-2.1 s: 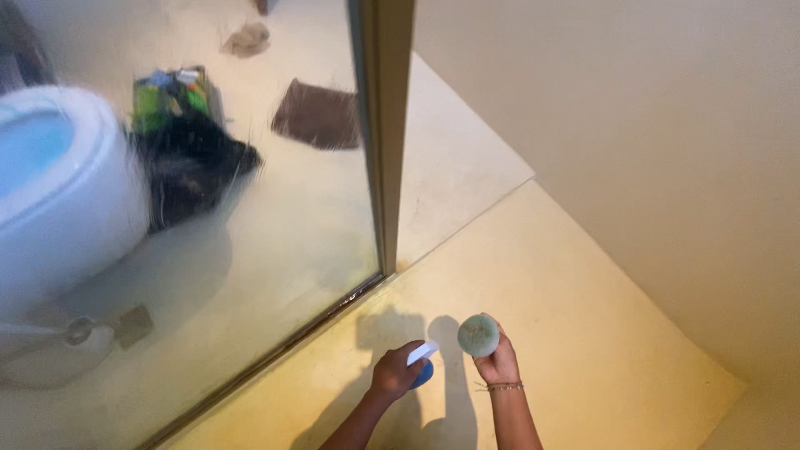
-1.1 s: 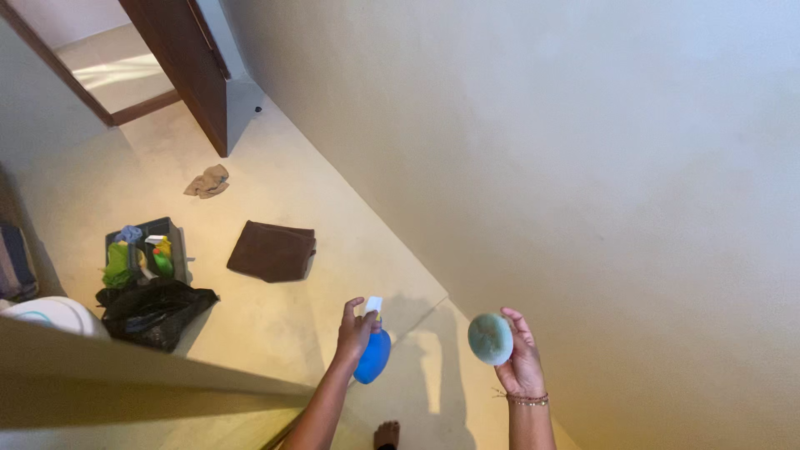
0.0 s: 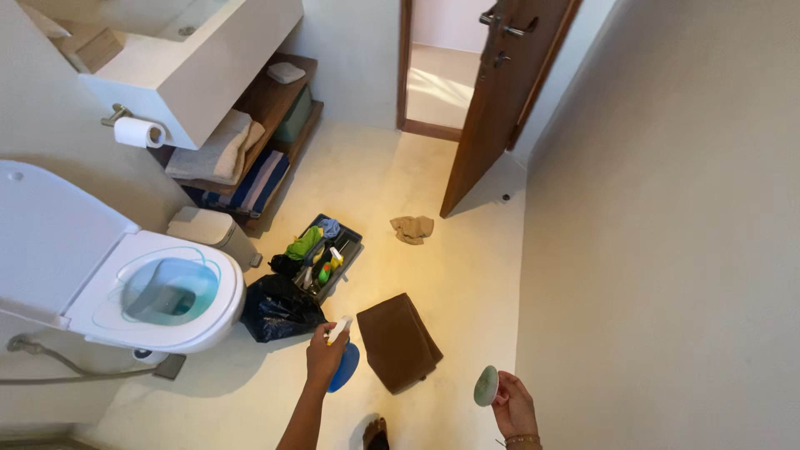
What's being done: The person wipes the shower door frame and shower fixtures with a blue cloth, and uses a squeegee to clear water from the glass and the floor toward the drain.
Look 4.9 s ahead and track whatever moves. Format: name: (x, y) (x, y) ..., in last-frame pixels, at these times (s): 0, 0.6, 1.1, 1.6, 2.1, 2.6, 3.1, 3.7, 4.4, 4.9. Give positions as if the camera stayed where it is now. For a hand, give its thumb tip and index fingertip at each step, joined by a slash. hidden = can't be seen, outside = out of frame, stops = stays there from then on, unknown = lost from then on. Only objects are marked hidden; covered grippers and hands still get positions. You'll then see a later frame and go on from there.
blue spray bottle: (344, 363) (345, 243) (350, 194) (322, 200) (320, 223) (326, 223) (326, 223) (326, 223) (326, 223) hidden
round green scrub sponge: (486, 386) (446, 235) (398, 188) (358, 217) (343, 239) hidden hidden hidden hidden hidden
blue microfiber cloth: (329, 228) (329, 228) (329, 228) (329, 228) (329, 228) (324, 226) (321, 222) (294, 161) (317, 179) (295, 401)
black-handled squeegee: hidden hidden hidden (322, 263) (322, 263) (330, 260) (331, 249) (315, 201) (327, 216) (266, 360)
left hand: (347, 331)/(337, 327) (346, 254)/(336, 260) (350, 222)/(345, 228) (344, 224)/(334, 226) (347, 241)/(339, 237) (348, 258)/(339, 254) (344, 249)/(340, 246) (324, 201)/(315, 205) (345, 235)/(297, 246) (309, 435)/(298, 446)
right hand: (503, 374)/(498, 370) (460, 227)/(456, 227) (395, 180)/(396, 182) (358, 211)/(356, 210) (343, 235)/(339, 234) (348, 245)/(343, 246) (341, 237)/(340, 238) (315, 177)/(314, 184) (331, 207)/(323, 203) (244, 352)/(243, 348)

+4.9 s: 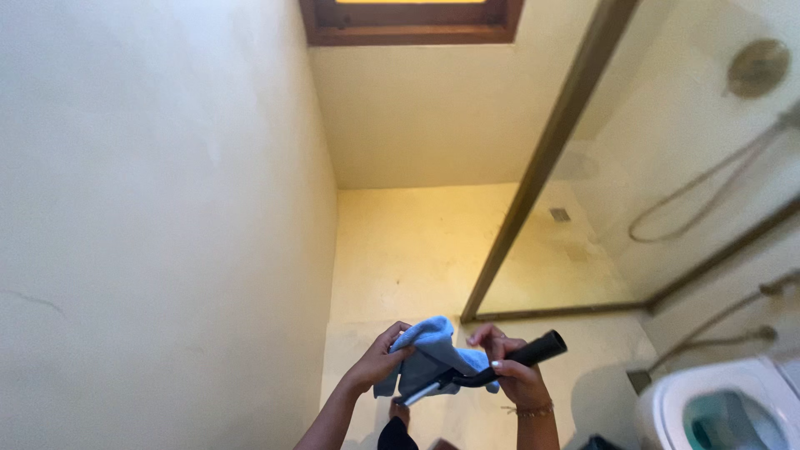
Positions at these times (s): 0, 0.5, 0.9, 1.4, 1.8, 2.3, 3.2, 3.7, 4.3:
blue microfiber cloth: (431, 355) (386, 248) (369, 200) (439, 150) (491, 140) (502, 151) (629, 131) outside outside
black-handled squeegee: (481, 376) (428, 264) (418, 196) (462, 165) (492, 163) (525, 151) (633, 115) outside outside
left hand: (413, 349)/(416, 339) (376, 247)/(373, 228) (339, 164)/(360, 172) (425, 125)/(427, 104) (480, 115)/(490, 110) (510, 130)/(514, 138) (633, 99)/(642, 109) (760, 56)/(797, 30) (777, 89)/outside
right hand: (498, 368)/(504, 372) (403, 245)/(410, 243) (401, 170)/(408, 176) (461, 133)/(477, 136) (498, 142)/(509, 136) (513, 144)/(514, 152) (596, 132)/(606, 141) outside outside

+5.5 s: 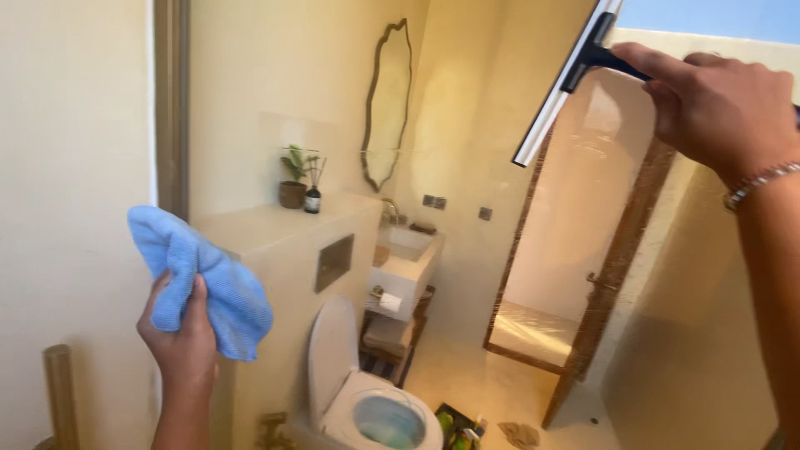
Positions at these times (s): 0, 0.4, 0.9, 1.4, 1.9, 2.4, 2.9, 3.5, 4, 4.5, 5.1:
blue microfiber cloth: (206, 283) (322, 282) (397, 291) (396, 314) (324, 367) (229, 449) outside (282, 438) (341, 423) (390, 426) (411, 428)
black-handled squeegee: (600, 58) outside outside (502, 345) (365, 403) (255, 257) (251, 210) (415, 197) (612, 235) (748, 279) (782, 316)
left hand: (200, 277)/(189, 261) (304, 273)/(304, 259) (372, 271)/(371, 248) (373, 288)/(392, 276) (308, 342)/(306, 322) (217, 431)/(218, 413) outside (263, 426)/(265, 408) (324, 404)/(330, 390) (375, 403)/(379, 386) (393, 389)/(401, 375)
right hand: (661, 86)/(626, 51) outside outside (566, 373)/(508, 340) (379, 412)/(337, 395) (284, 269)/(256, 254) (278, 226)/(247, 211) (452, 218)/(418, 197) (652, 260)/(618, 224) outside/(767, 277) outside/(768, 311)

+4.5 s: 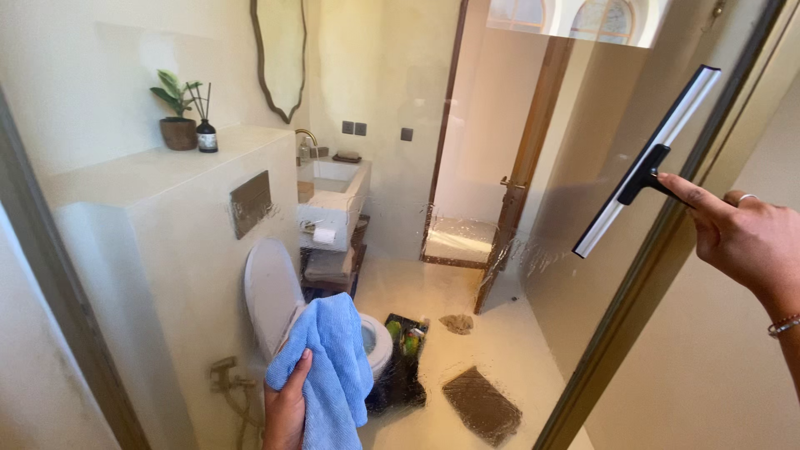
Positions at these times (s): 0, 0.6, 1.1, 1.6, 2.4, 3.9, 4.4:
blue microfiber cloth: (328, 369) (348, 367) (284, 364) outside outside outside outside
black-handled squeegee: (650, 177) (673, 208) (329, 389) (169, 274) (203, 237) (558, 316) outside
left hand: (307, 351)/(311, 333) (324, 335)/(333, 318) (269, 334)/(266, 303) (150, 449)/(144, 428) outside (329, 426)/(331, 403) outside/(222, 432)
right hand: (702, 203)/(666, 173) (692, 233)/(663, 205) (347, 404)/(296, 391) (204, 289)/(170, 272) (242, 256)/(200, 237) (588, 355)/(566, 329) outside

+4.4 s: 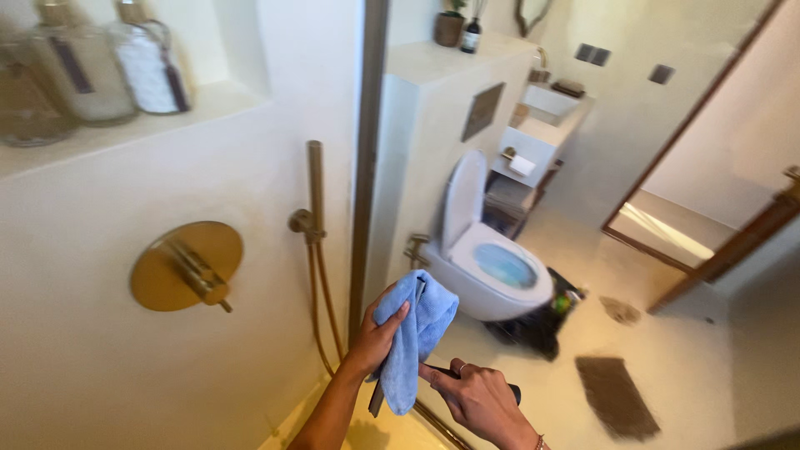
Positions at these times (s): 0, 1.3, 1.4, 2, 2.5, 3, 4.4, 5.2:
blue microfiber cloth: (414, 331) (333, 345) (351, 348) (505, 400) (529, 396) (463, 382) (327, 366) (442, 405)
black-handled squeegee: (435, 370) (440, 196) (477, 221) (796, 381) outside (481, 428) (404, 229) (702, 438)
left hand: (407, 304)/(410, 283) (326, 324)/(330, 315) (343, 325)/(349, 312) (497, 367)/(500, 356) (523, 376)/(522, 356) (455, 356)/(465, 346) (327, 350)/(326, 341) (425, 408)/(436, 390)
right hand: (444, 389)/(417, 365) (460, 227)/(437, 199) (504, 255)/(478, 223) outside outside (482, 444)/(465, 426) (414, 249)/(399, 235) outside

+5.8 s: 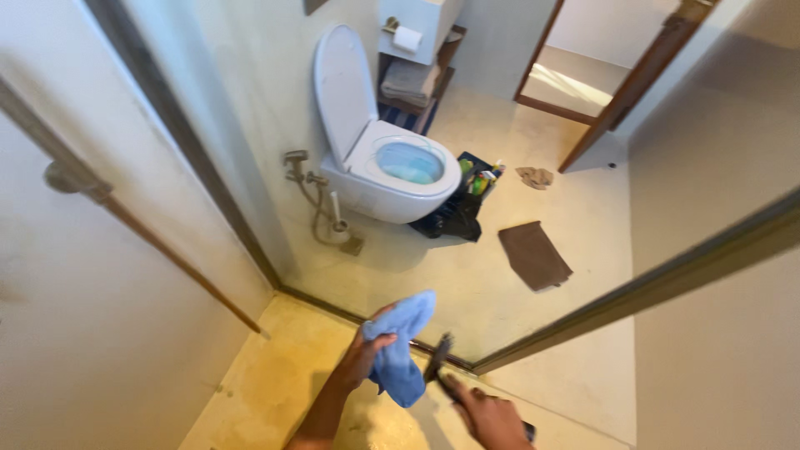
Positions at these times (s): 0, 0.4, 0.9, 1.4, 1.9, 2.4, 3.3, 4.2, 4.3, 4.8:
blue microfiber cloth: (400, 346) (318, 340) (227, 360) (223, 368) (274, 383) (374, 375) (327, 361) (274, 360) (279, 359) (287, 350)
black-handled squeegee: (441, 373) (326, 340) (277, 225) (266, 194) (390, 264) (566, 333) (351, 369) (289, 245) (279, 229) (304, 237)
left hand: (391, 338)/(401, 305) (305, 340)/(313, 333) (220, 354)/(225, 347) (218, 357)/(222, 349) (262, 374)/(264, 364) (362, 369)/(366, 357) (315, 362)/(322, 351) (267, 363)/(272, 354) (267, 363)/(271, 354) (279, 355)/(283, 347)
right hand: (455, 405)/(450, 372) (336, 360)/(319, 337) (288, 242)/(283, 222) (270, 212)/(277, 204) (395, 282)/(405, 276) (567, 355)/(580, 358) (350, 381)/(357, 372) (294, 256)/(305, 250) (285, 241)/(296, 238) (311, 252)/(322, 247)

